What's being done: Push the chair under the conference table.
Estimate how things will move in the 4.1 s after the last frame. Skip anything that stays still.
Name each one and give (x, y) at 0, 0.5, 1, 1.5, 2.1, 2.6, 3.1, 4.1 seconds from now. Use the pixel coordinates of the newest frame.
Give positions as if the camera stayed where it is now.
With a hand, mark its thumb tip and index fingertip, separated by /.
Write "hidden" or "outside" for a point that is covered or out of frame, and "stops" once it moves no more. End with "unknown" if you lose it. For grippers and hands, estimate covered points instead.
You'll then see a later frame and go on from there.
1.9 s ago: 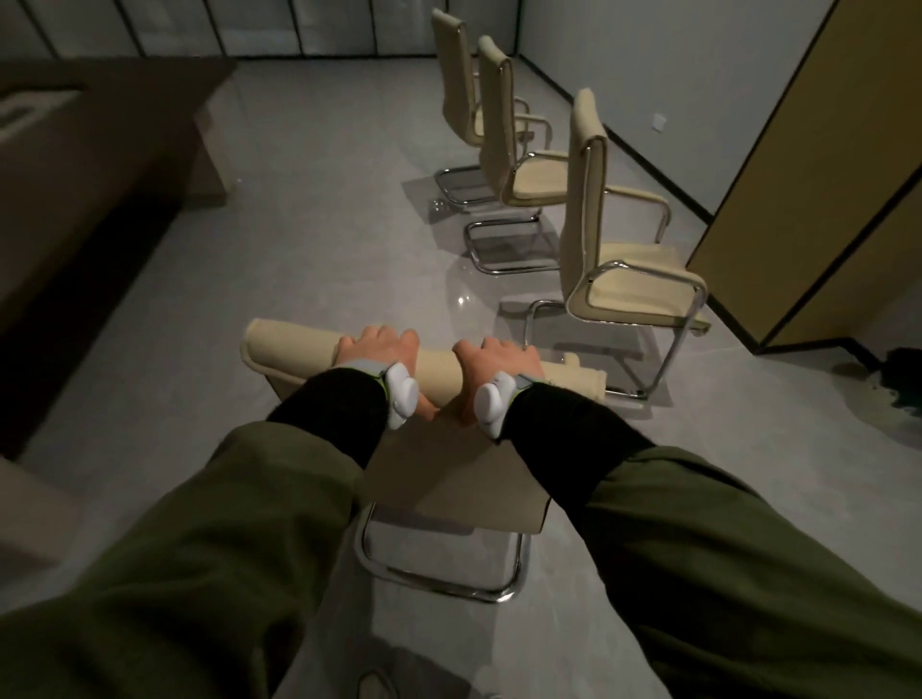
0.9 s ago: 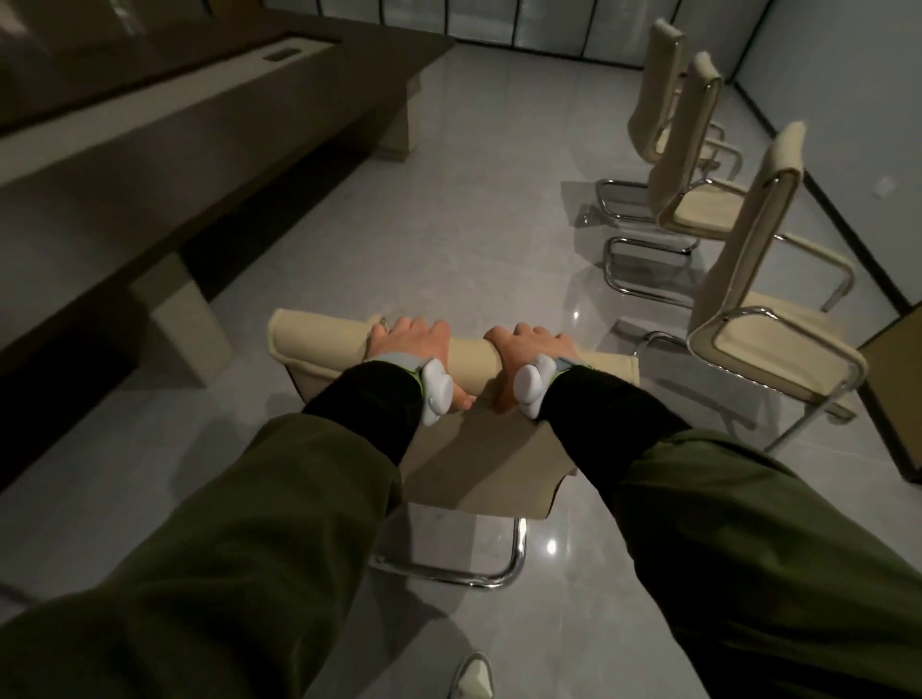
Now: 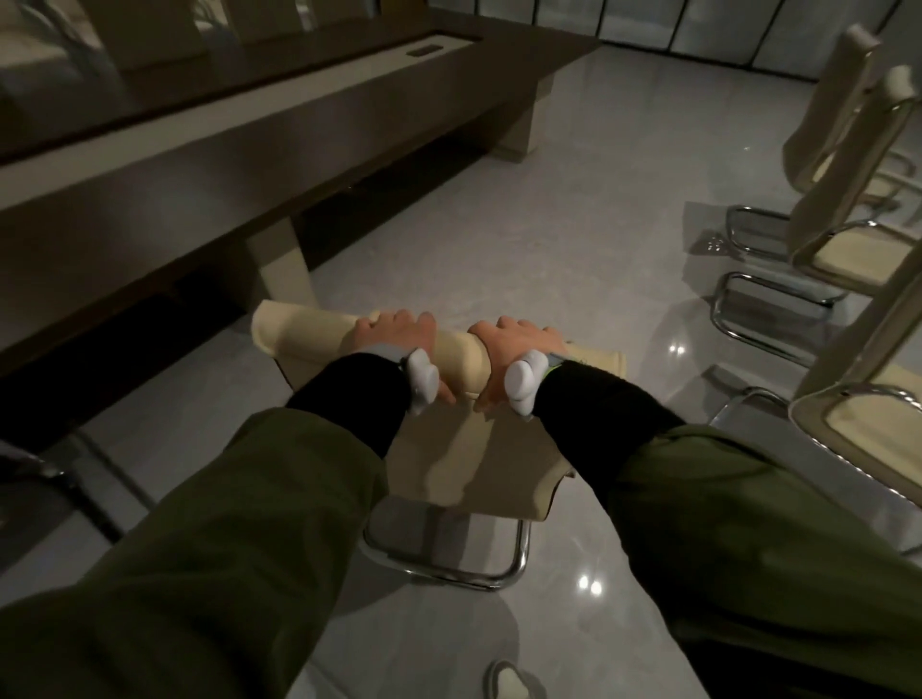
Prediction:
beige chair with chrome frame: (449, 437) (492, 454) (481, 518) (485, 499) (546, 481) (504, 441) (394, 396) (247, 325)
left hand: (444, 403)/(426, 346) (478, 420)/(437, 358) (470, 473)/(418, 429) (485, 473)/(420, 435) (522, 456)/(439, 437) (490, 414)/(412, 393) (383, 364)/(311, 349) (240, 288)/(177, 275)
right hand: (483, 412)/(472, 345) (523, 415)/(494, 355) (511, 469)/(469, 409) (489, 452)/(455, 405) (547, 437)/(490, 409) (503, 397)/(444, 370) (403, 355)/(353, 331) (246, 295)/(206, 267)

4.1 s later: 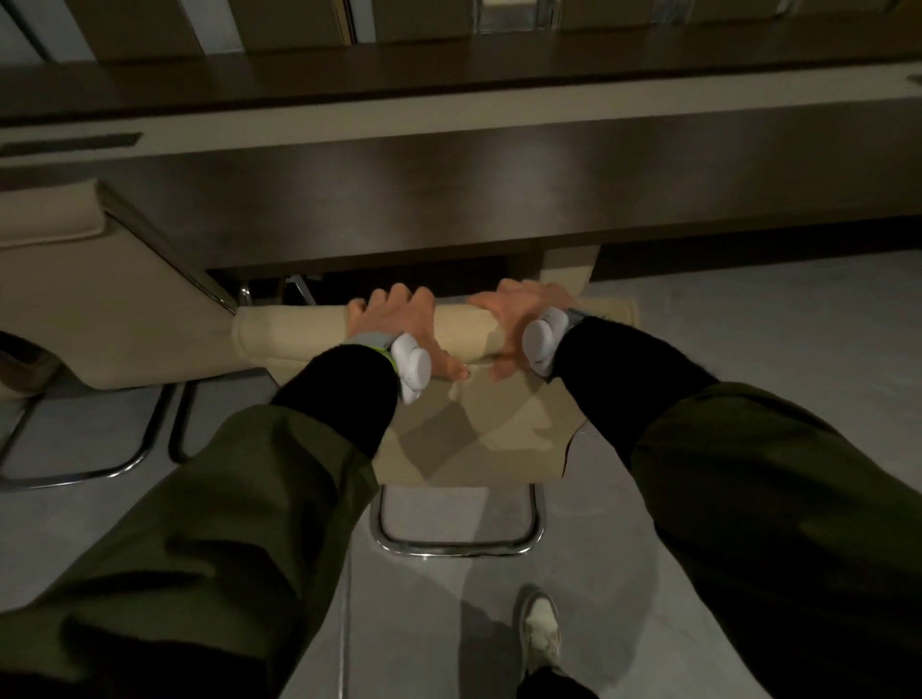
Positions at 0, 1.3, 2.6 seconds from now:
beige chair with chrome frame: (454, 406) (461, 242) (437, 213)
left hand: (470, 374)/(429, 315) (470, 207)/(436, 177) (444, 191)/(420, 161)
right hand: (476, 372)/(465, 311) (509, 236)/(501, 222) (464, 178)/(461, 141)

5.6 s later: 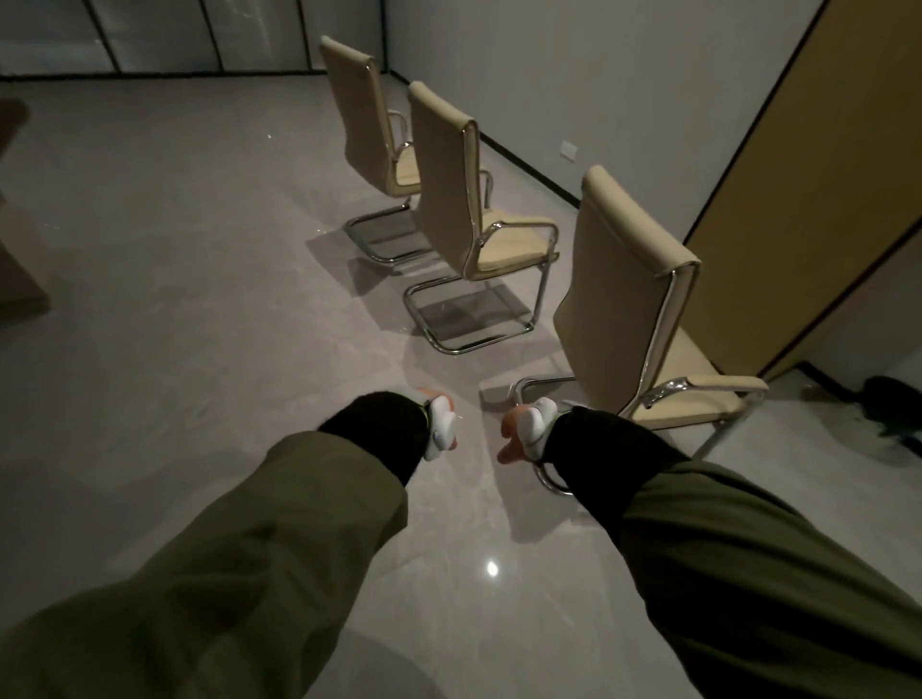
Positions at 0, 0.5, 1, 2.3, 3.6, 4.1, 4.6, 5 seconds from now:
beige chair with chrome frame: (634, 339) (634, 339) (634, 339) (609, 377) (576, 375) (560, 376) (559, 390) (551, 394)
left hand: (438, 439)/(427, 451) (470, 348)/(467, 333) (512, 278)/(508, 272) (615, 231)/(635, 219) (599, 256)/(610, 234) (588, 274)/(590, 246) (562, 290)/(561, 263) (554, 306)/(555, 274)
right hand: (478, 459)/(509, 427) (503, 363)/(518, 347) (550, 290)/(559, 282) (617, 247)/(651, 230) (605, 267)/(633, 249) (605, 282)/(624, 258) (578, 305)/(596, 274) (575, 317)/(588, 285)

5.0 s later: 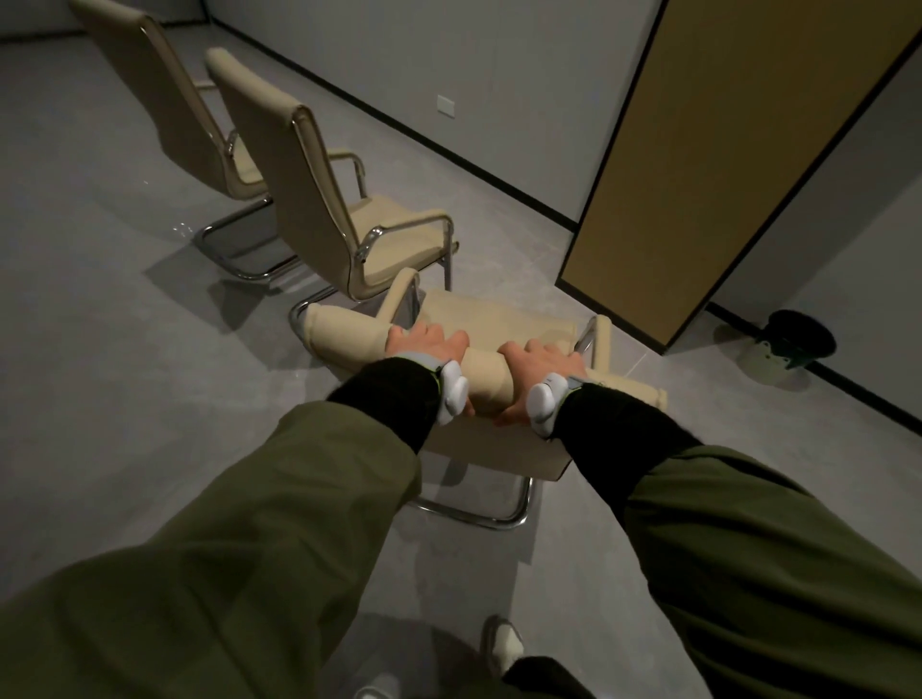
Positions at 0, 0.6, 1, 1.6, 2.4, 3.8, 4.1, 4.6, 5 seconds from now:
beige chair with chrome frame: (483, 425) (532, 414) (542, 441) (559, 576) (552, 561) outside outside outside outside
left hand: (462, 409)/(454, 359) (501, 403)/(465, 356) (507, 428)/(463, 386) (491, 553)/(448, 508) (500, 561)/(445, 526) outside outside outside outside
right hand: (495, 419)/(502, 361) (519, 402)/(509, 345) (529, 425)/(503, 367) (531, 545)/(490, 472) (532, 535)/(480, 481) outside outside outside outside

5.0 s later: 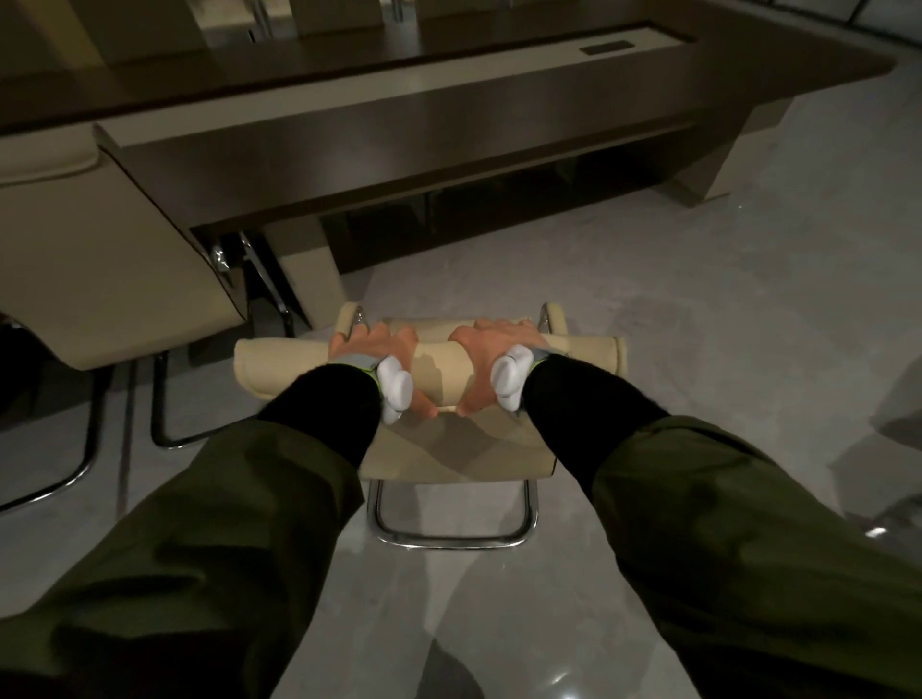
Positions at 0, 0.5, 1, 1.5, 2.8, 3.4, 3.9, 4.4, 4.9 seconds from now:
beige chair with chrome frame: (447, 425) (440, 345) (409, 276) (396, 232) (426, 171) (411, 149) (418, 142) stops
left hand: (431, 413)/(407, 353) (434, 333)/(413, 287) (408, 264)/(390, 227) (382, 226)/(375, 188) (407, 170)/(396, 141) (403, 137)/(384, 120) (414, 133)/(394, 115) (419, 131)/(401, 113) (426, 128)/(403, 109)
right hand: (460, 403)/(459, 348) (452, 329)/(452, 282) (421, 261)/(424, 221) (406, 216)/(409, 181) (437, 150)/(427, 130) (417, 131)/(407, 111) (428, 126)/(418, 108) (434, 122)/(423, 106) (441, 129)/(430, 106)

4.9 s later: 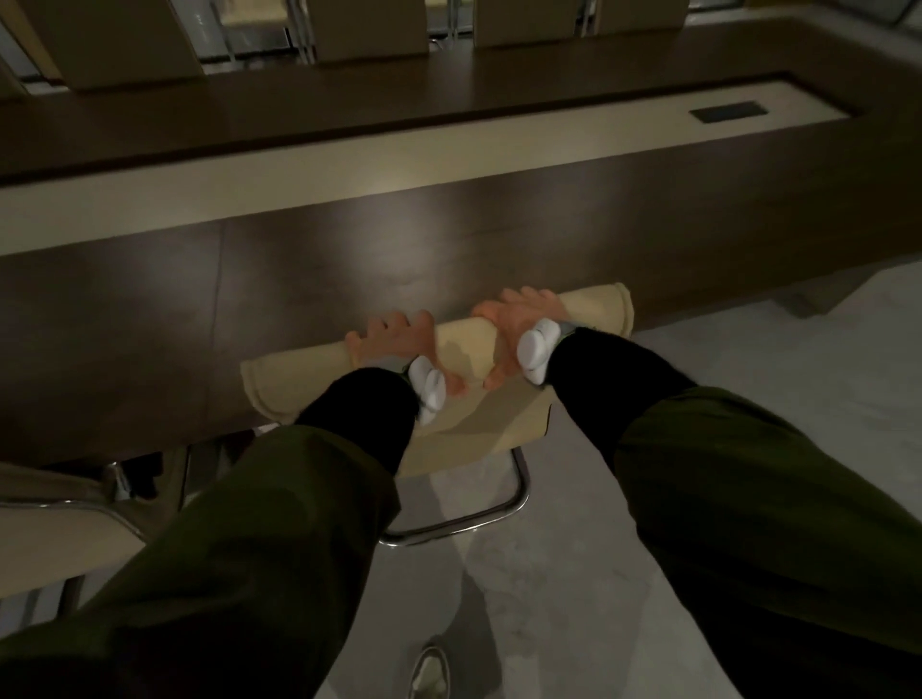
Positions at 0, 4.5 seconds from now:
left hand: (460, 385)/(422, 326) outside

